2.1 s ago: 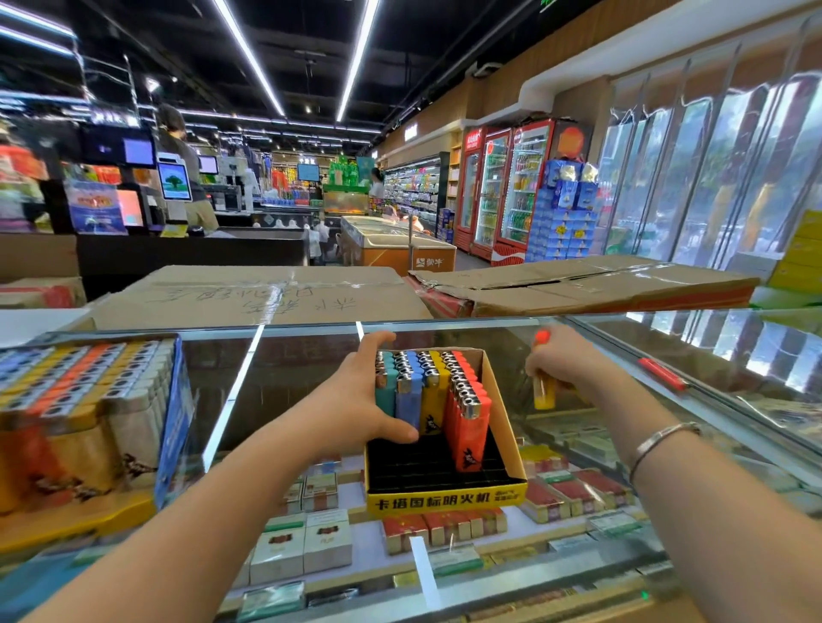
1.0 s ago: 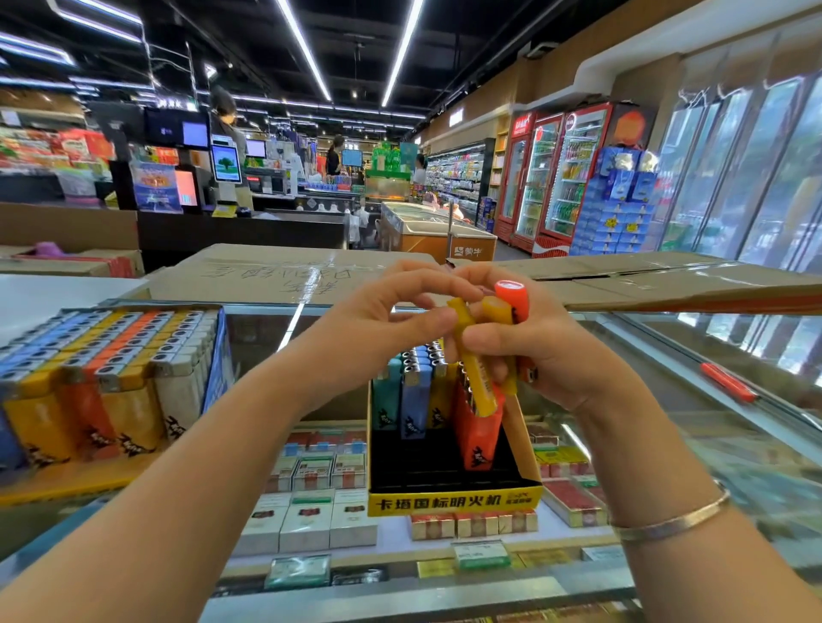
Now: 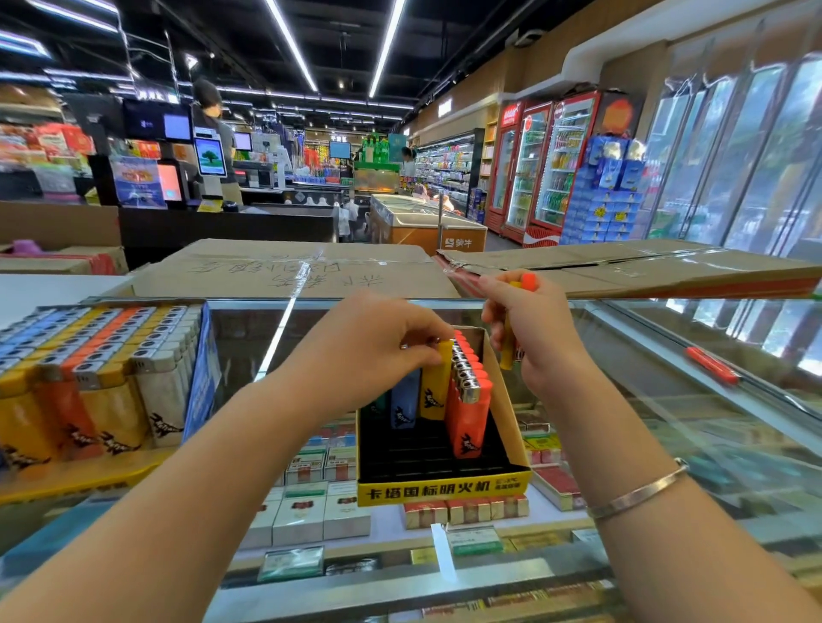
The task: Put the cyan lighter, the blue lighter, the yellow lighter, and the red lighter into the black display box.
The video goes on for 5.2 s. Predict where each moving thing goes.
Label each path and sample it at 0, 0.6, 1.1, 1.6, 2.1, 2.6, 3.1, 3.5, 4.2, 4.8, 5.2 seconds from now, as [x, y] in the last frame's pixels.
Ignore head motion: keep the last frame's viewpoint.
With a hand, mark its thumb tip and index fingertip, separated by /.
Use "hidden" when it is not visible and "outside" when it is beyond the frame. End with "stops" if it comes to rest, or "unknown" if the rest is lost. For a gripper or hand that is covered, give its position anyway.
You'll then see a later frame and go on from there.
yellow lighter: [509, 334] [506, 321] [477, 291] [430, 303] [432, 397] [435, 399] [469, 395] stops
red lighter: [528, 293] [530, 309] [515, 302] [515, 306] [513, 309] [515, 307] [490, 280] [458, 281] [473, 417] [474, 424] [479, 430]
left hand: [444, 352]/[460, 329] [458, 354]/[441, 367] [471, 337]/[481, 281] [404, 251]/[421, 237] [446, 372]/[461, 355] [447, 368]/[452, 366] [462, 295]/[447, 266] [424, 263]/[441, 237] [491, 383]/[508, 366] [501, 390]/[512, 374] [502, 373]/[491, 376]
right hand: [480, 279]/[484, 288] [494, 254]/[491, 279] [493, 238]/[465, 259] [491, 246]/[480, 278] [489, 255]/[481, 283] [503, 245]/[484, 280] [477, 258]/[482, 268] [456, 291]/[453, 266] [435, 332]/[436, 330] stops

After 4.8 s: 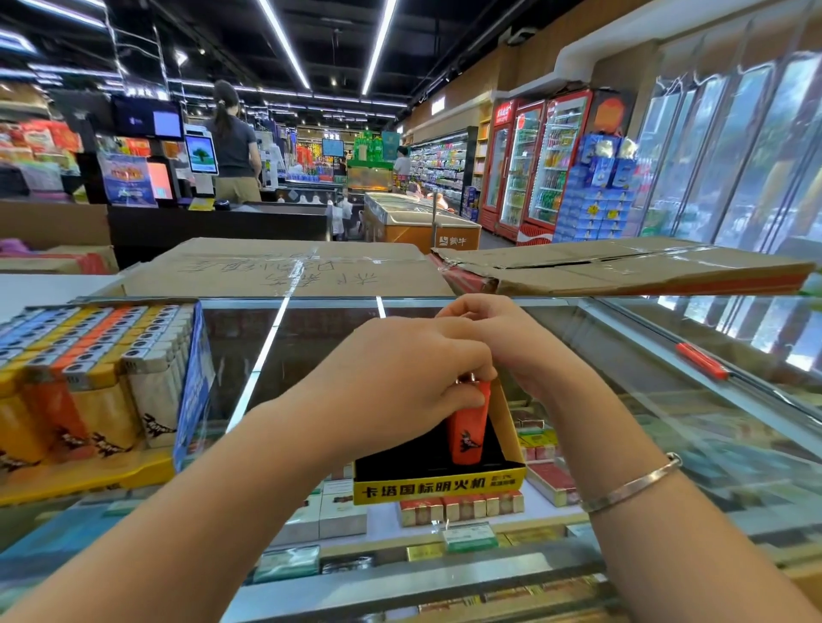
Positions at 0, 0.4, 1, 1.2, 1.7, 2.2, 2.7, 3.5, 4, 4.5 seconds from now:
black and yellow lighter display box: [437, 430] [436, 421] [459, 406] [472, 401] [471, 400] [470, 402] [471, 400] [452, 401] stops
red lighter: [469, 421] [473, 428] [505, 420] [505, 420] [505, 420] [505, 420] [505, 420] hidden hidden hidden
red lighter: [703, 361] [703, 361] [703, 361] [703, 361] [703, 361] [621, 348] [566, 339] [502, 407] [497, 414] [489, 380]
left hand: [495, 386]/[506, 371] [496, 370]/[485, 373] [418, 350]/[401, 343] [419, 401]/[418, 334] [412, 385]/[413, 327] [410, 387]/[411, 330] [408, 388]/[404, 311] [390, 384]/[393, 315] stops
right hand: [433, 329]/[430, 327] [430, 329]/[431, 328] [448, 317]/[456, 319] [471, 306]/[480, 321] [665, 368]/[687, 351] [649, 367]/[644, 363] [576, 331]/[571, 325] [511, 388]/[494, 357] [501, 410]/[487, 385] [527, 369]/[520, 344]

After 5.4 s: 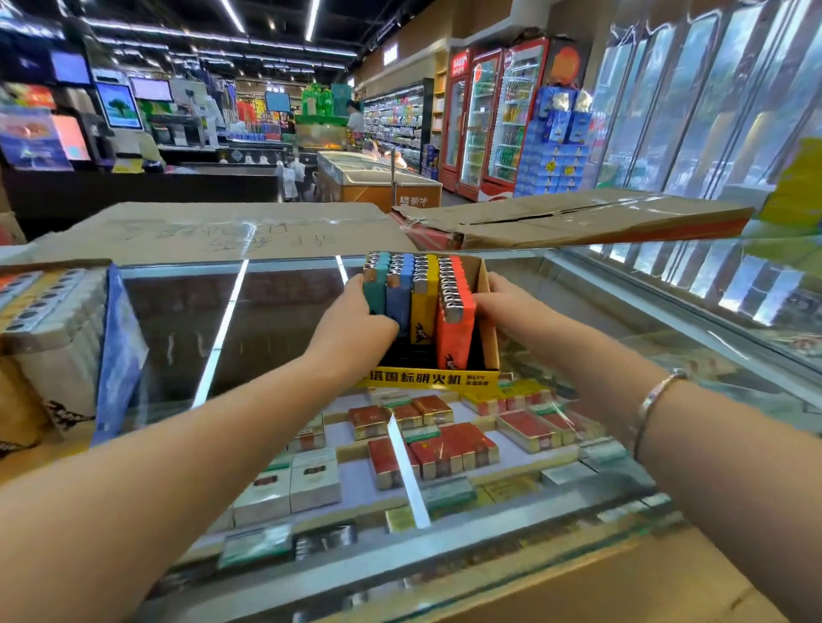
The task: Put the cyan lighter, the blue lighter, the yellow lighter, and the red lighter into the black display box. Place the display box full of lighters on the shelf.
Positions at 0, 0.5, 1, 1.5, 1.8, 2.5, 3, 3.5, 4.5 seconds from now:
black and yellow lighter display box: [428, 321] [434, 303] [433, 306] [448, 312] [516, 292] outside outside outside outside
left hand: [391, 327]/[389, 283] [403, 310]/[393, 262] [385, 302]/[376, 272] [390, 300]/[392, 292] [462, 270]/[481, 261] outside outside outside outside
right hand: [452, 305]/[452, 290] [454, 307]/[455, 295] [466, 310]/[461, 293] [497, 318]/[479, 311] [555, 302]/[550, 287] outside outside outside outside

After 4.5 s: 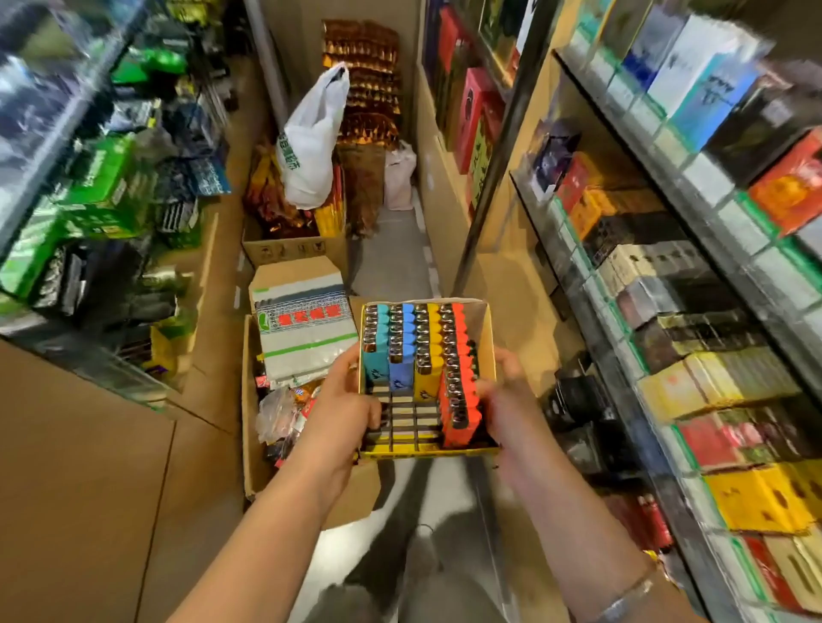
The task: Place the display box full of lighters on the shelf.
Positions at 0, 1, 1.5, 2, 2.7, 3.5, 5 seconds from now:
black and yellow lighter display box: [426, 376] [463, 273] [494, 274] [501, 291] [510, 263] [521, 259] [514, 248]
left hand: [375, 426]/[385, 348] [430, 291]/[451, 263] [467, 280]/[469, 265] [477, 279]/[474, 281] [485, 295]/[489, 261] [472, 278]/[480, 258] [307, 491]/[318, 476]
right hand: [464, 381]/[468, 345] [487, 295]/[490, 275] [505, 302]/[512, 284] [517, 307]/[523, 306] [493, 289]/[521, 280] [499, 289]/[529, 281] [451, 408]/[441, 411]

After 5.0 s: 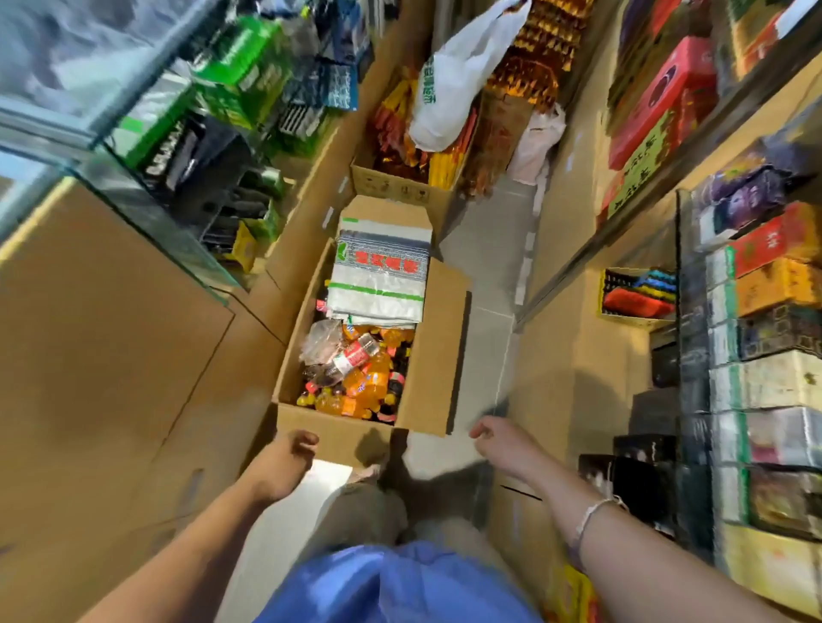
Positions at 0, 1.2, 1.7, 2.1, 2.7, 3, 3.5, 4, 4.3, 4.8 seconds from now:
left hand: [306, 453]/[321, 444] outside outside outside unknown
right hand: [480, 439]/[468, 434] outside outside outside unknown

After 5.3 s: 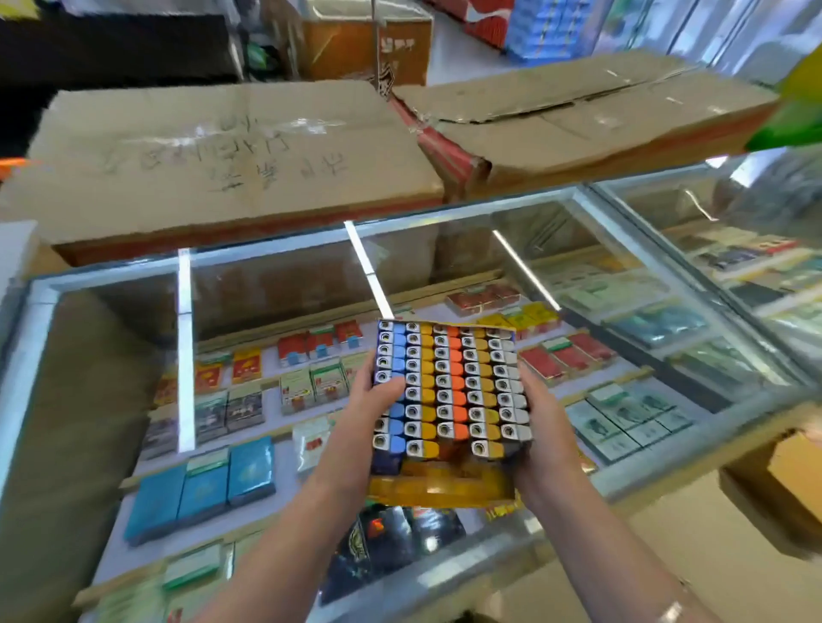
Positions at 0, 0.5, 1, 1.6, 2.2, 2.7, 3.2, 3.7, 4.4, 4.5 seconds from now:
blue and yellow display box full of lighters: [446, 409] [573, 378] [648, 354] outside outside outside outside outside outside outside
left hand: [401, 391]/[396, 356] [580, 366]/[532, 336] [611, 324]/[595, 308] outside outside outside outside outside outside outside
right hand: [501, 357]/[467, 359] [636, 332]/[607, 325] [746, 324]/[714, 308] outside outside outside outside outside outside outside

